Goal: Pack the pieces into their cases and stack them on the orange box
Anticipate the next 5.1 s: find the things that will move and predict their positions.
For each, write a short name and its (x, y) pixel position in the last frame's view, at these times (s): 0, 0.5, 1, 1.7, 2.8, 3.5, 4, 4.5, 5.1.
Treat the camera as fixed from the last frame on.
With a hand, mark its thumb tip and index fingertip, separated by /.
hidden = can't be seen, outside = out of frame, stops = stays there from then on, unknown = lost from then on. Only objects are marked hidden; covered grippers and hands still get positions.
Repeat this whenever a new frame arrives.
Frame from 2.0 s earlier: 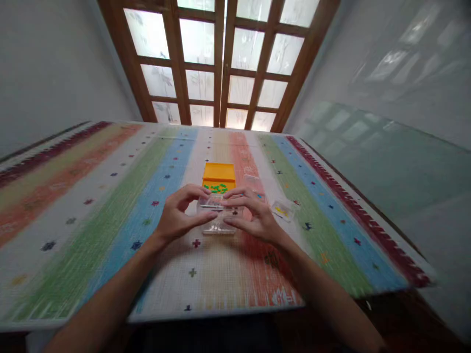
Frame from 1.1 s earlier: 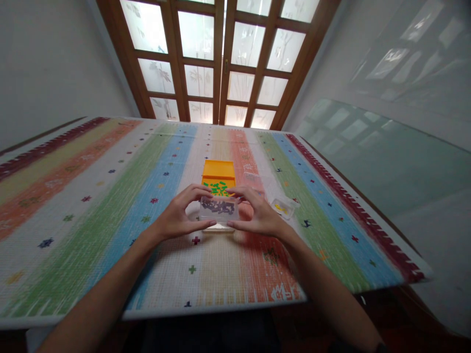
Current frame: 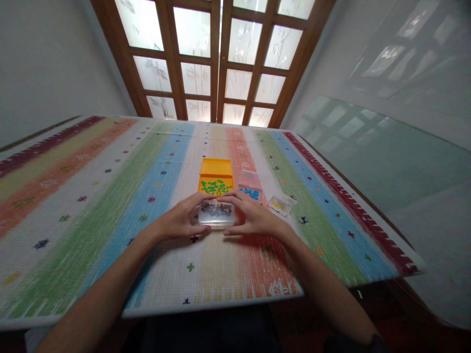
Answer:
clear case with blue pieces: (250, 192) (249, 192) (252, 188) (231, 205) (215, 198) (216, 198) (213, 203) (214, 210) (214, 210)
left hand: (208, 228)/(217, 201) (209, 219)/(210, 186) (209, 212)/(208, 186) (220, 224)/(212, 179) (210, 208)/(212, 190) (211, 207)/(215, 192) (205, 217)/(208, 194) (206, 221)/(214, 199) (205, 221)/(214, 200)
right hand: (225, 233)/(215, 203) (263, 181)/(256, 171) (269, 174)/(257, 167) (248, 184)/(237, 172) (229, 214)/(222, 196) (230, 214)/(223, 199) (228, 218)/(224, 192) (228, 223)/(219, 200) (227, 226)/(218, 203)

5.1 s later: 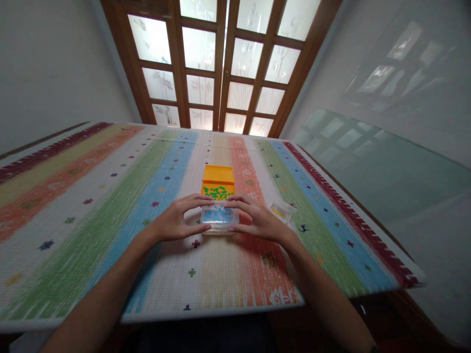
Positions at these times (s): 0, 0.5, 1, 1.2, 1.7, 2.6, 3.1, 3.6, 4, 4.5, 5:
small clear case with yellow pieces: (281, 212) (281, 212) (285, 215) (280, 205) (247, 207) (223, 202) (222, 203) (221, 203) (220, 208) stops
left hand: (208, 226)/(217, 205) (208, 228)/(215, 201) (208, 222)/(213, 196) (212, 222)/(214, 191) (231, 236)/(218, 180) (218, 212)/(215, 195) (219, 213)/(215, 198) (214, 215)/(213, 191) (209, 218)/(213, 194) (192, 190)/(185, 166) (207, 201)/(207, 181)
right hand: (229, 232)/(221, 209) (273, 202)/(277, 184) (285, 207)/(283, 210) (279, 197)/(282, 207) (248, 197)/(255, 208) (230, 213)/(227, 195) (230, 214)/(225, 197) (231, 213)/(228, 192) (228, 218)/(224, 198) (251, 178)/(249, 173) (231, 179)/(230, 181)

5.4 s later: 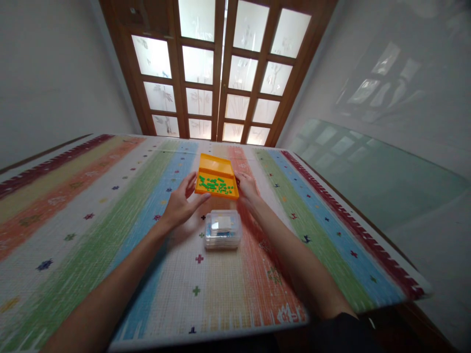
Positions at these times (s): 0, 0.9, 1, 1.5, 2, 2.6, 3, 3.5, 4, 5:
orange box with green pieces: (217, 182) (223, 201) (221, 201) (212, 200) (225, 194) (225, 186) (223, 199) (223, 208) (224, 214) (224, 214)
left hand: (210, 196)/(200, 174) (214, 223)/(194, 187) (213, 223)/(193, 187) (207, 216)/(197, 179) (196, 195)/(198, 176) (202, 190)/(198, 177) (204, 198)/(205, 195) (206, 211)/(207, 212) (192, 220)/(195, 214) (211, 248)/(214, 221)
right hand: (232, 172)/(231, 175) (248, 170)/(230, 173) (248, 171)/(231, 175) (248, 176)/(238, 168) (242, 191)/(241, 185) (237, 186)/(242, 175) (236, 195)/(234, 190) (236, 209)/(231, 212) (250, 210)/(245, 212) (235, 251)/(231, 221)

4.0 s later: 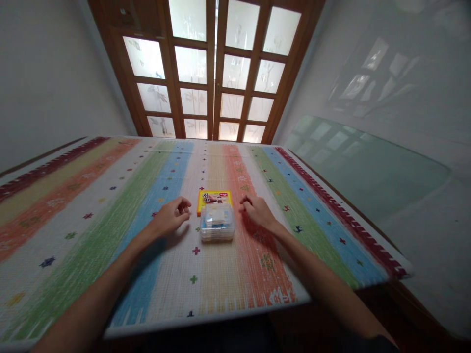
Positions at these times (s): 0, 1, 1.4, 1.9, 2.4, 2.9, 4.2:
clear case with dark purple pieces: (217, 233) (218, 233) (217, 215) (216, 202) (216, 203) (218, 199) hidden
clear case with blue pieces: (217, 225) (218, 225) (217, 206) (216, 194) (216, 195) (218, 191) hidden
small clear case with yellow pieces: (217, 214) (218, 214) (217, 195) (216, 183) (217, 184) (218, 182) hidden
clear case with pale contents: (217, 238) (218, 239) (217, 221) (215, 207) (216, 206) (218, 204) hidden
left hand: (189, 215)/(191, 210) (208, 240)/(210, 215) (203, 223)/(203, 201) (204, 209)/(202, 187) (203, 211)/(202, 188) (190, 210)/(186, 214) (191, 208)/(187, 213)
right hand: (245, 205)/(240, 206) (231, 243)/(226, 214) (229, 226)/(228, 197) (226, 211)/(226, 187) (227, 215)/(225, 185) (229, 215)/(226, 187) unknown

